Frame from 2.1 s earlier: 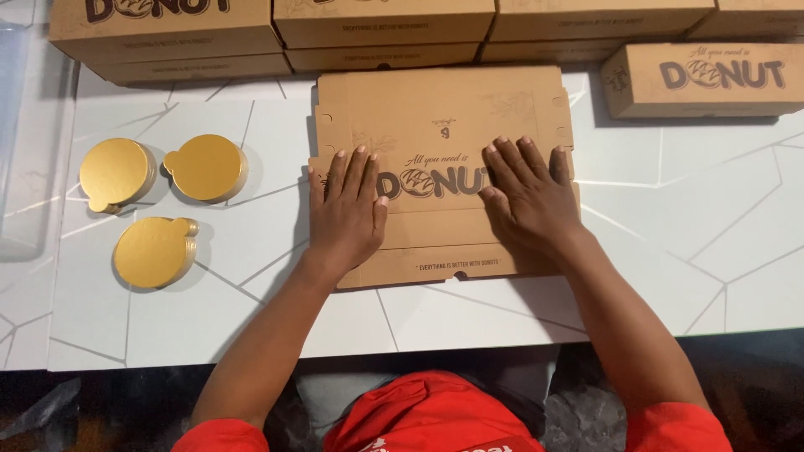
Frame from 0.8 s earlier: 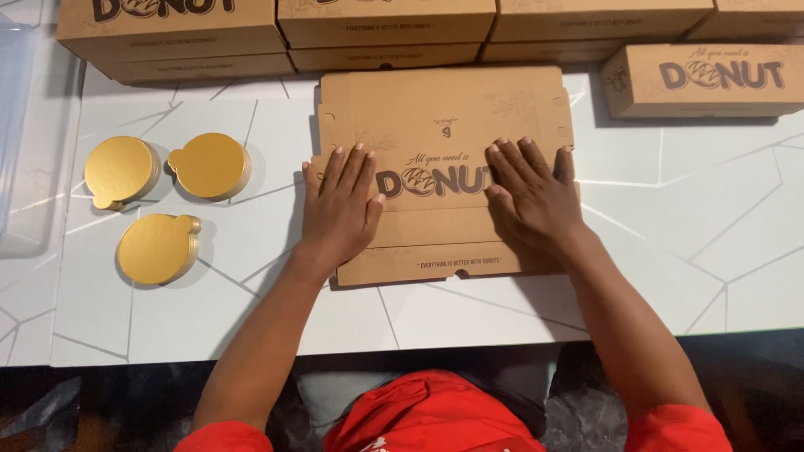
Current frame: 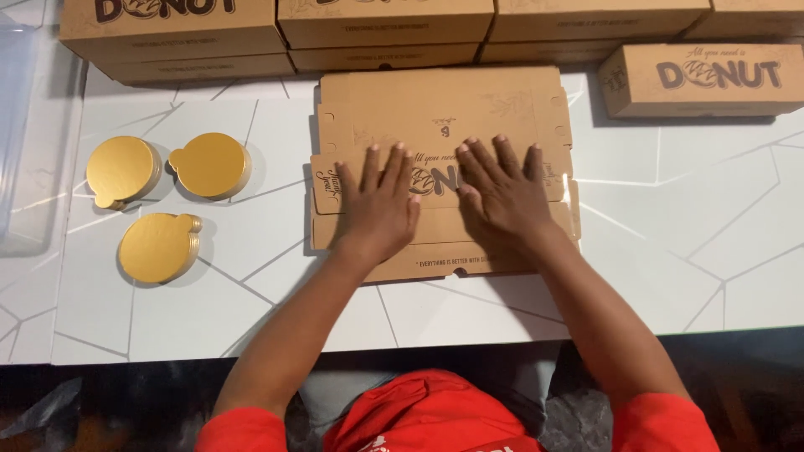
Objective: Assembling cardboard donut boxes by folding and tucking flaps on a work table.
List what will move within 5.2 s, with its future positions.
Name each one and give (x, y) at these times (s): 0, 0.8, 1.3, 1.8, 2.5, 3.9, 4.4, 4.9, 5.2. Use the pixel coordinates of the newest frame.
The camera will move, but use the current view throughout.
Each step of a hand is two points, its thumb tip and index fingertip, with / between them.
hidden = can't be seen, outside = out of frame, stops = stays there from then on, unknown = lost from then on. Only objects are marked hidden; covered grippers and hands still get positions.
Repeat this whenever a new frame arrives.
flat brown cardboard donut box blank: (443, 197) (443, 198) (443, 187) (446, 166) stops
left hand: (416, 199)/(408, 157) (440, 216)/(426, 164) (397, 195)/(410, 166) (381, 131)/(394, 125) (413, 231)/(403, 185) (425, 230)/(409, 186) stops
right hand: (460, 189)/(461, 150) (443, 198)/(441, 161) (457, 242)/(463, 214) (474, 235)/(475, 223) (497, 249)/(504, 236) (528, 251)/(525, 241) (527, 238)/(581, 201) (526, 269)/(535, 241) (521, 262)/(532, 234)

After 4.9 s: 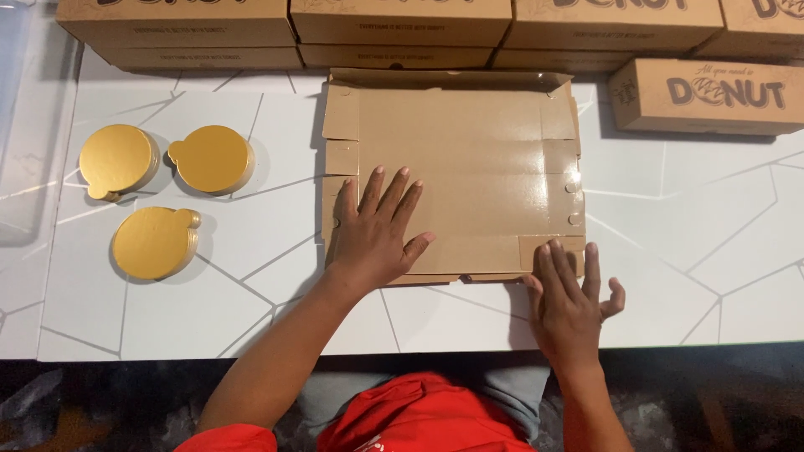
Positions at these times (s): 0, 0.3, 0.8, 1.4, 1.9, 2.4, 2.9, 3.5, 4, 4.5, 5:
left hand: (434, 234)/(417, 188) (433, 234)/(418, 188) (431, 235)/(418, 187) (442, 246)/(419, 168) (444, 245)/(429, 161) (447, 231)/(426, 161) (418, 191)/(404, 148) stops
right hand: (531, 276)/(542, 249) (526, 269)/(539, 242) (514, 285)/(533, 249) (513, 288)/(526, 243) (496, 224)/(509, 181) (542, 240)/(563, 212) (541, 237)/(589, 215) (506, 226)/(517, 184) (513, 216)/(525, 178) (512, 231)/(528, 194) (507, 248)/(526, 201)

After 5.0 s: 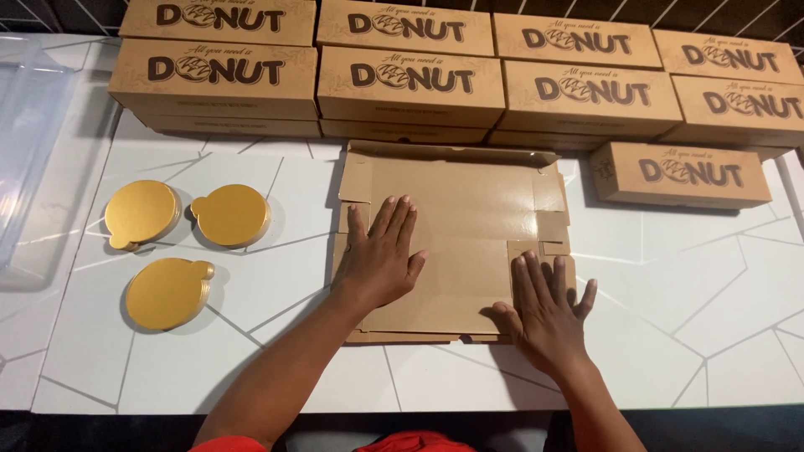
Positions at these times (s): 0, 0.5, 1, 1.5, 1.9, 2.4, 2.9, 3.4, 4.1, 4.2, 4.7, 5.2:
right hand: (502, 306)/(519, 261) (497, 300)/(513, 256) (503, 278)/(517, 241) (504, 268)/(519, 234) (505, 300)/(516, 263) (506, 304)/(515, 263) (520, 253)/(547, 226) (525, 253)/(562, 229) (530, 249)/(562, 234) (530, 249)/(563, 232) (533, 252)/(566, 232) (525, 249)/(530, 226)

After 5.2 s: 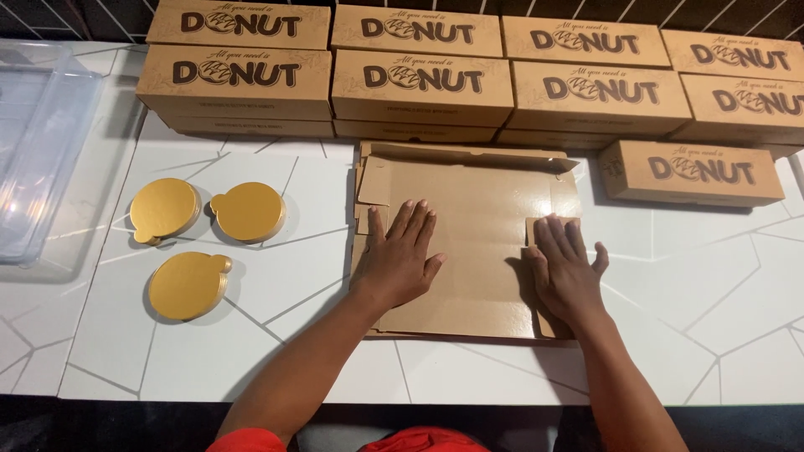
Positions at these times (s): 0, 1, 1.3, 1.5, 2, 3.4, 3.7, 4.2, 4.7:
right hand: (533, 247)/(539, 225) (516, 264)/(535, 233) (520, 248)/(540, 219) (517, 255)/(538, 224) (528, 247)/(540, 219) (504, 242)/(525, 211) (512, 270)/(530, 235) (510, 261)/(532, 229) (519, 243)/(538, 213)

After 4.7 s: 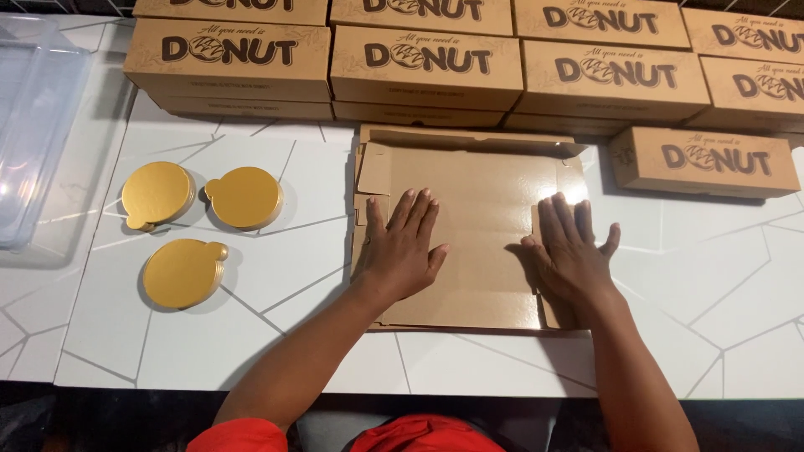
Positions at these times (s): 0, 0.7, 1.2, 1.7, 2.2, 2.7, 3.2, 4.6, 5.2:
left hand: (445, 245)/(434, 205) (443, 246)/(433, 206) (444, 246)/(434, 205) (445, 247)/(434, 206) (445, 247)/(435, 205) (446, 247)/(434, 206) (446, 247)/(435, 206) (378, 195)/(352, 179) (391, 198)/(388, 168)
right hand: (524, 233)/(545, 202) (522, 280)/(553, 239) (511, 253)/(543, 210) (511, 272)/(541, 233) (510, 259)/(537, 223) (509, 250)/(537, 215) (505, 221)/(532, 187) unknown

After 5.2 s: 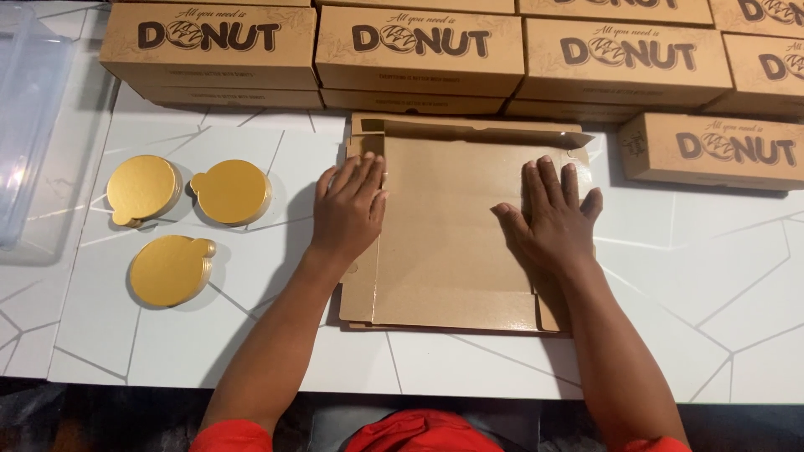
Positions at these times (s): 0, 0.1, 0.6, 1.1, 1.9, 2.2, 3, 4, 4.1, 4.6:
left hand: (383, 192)/(380, 161) (390, 198)/(400, 174) (393, 183)/(399, 158) (399, 191)/(403, 165) (393, 181)/(394, 153) (401, 204)/(406, 177) (407, 182)/(404, 153) (410, 183)/(407, 155) (410, 184)/(407, 155) (401, 219)/(396, 189)

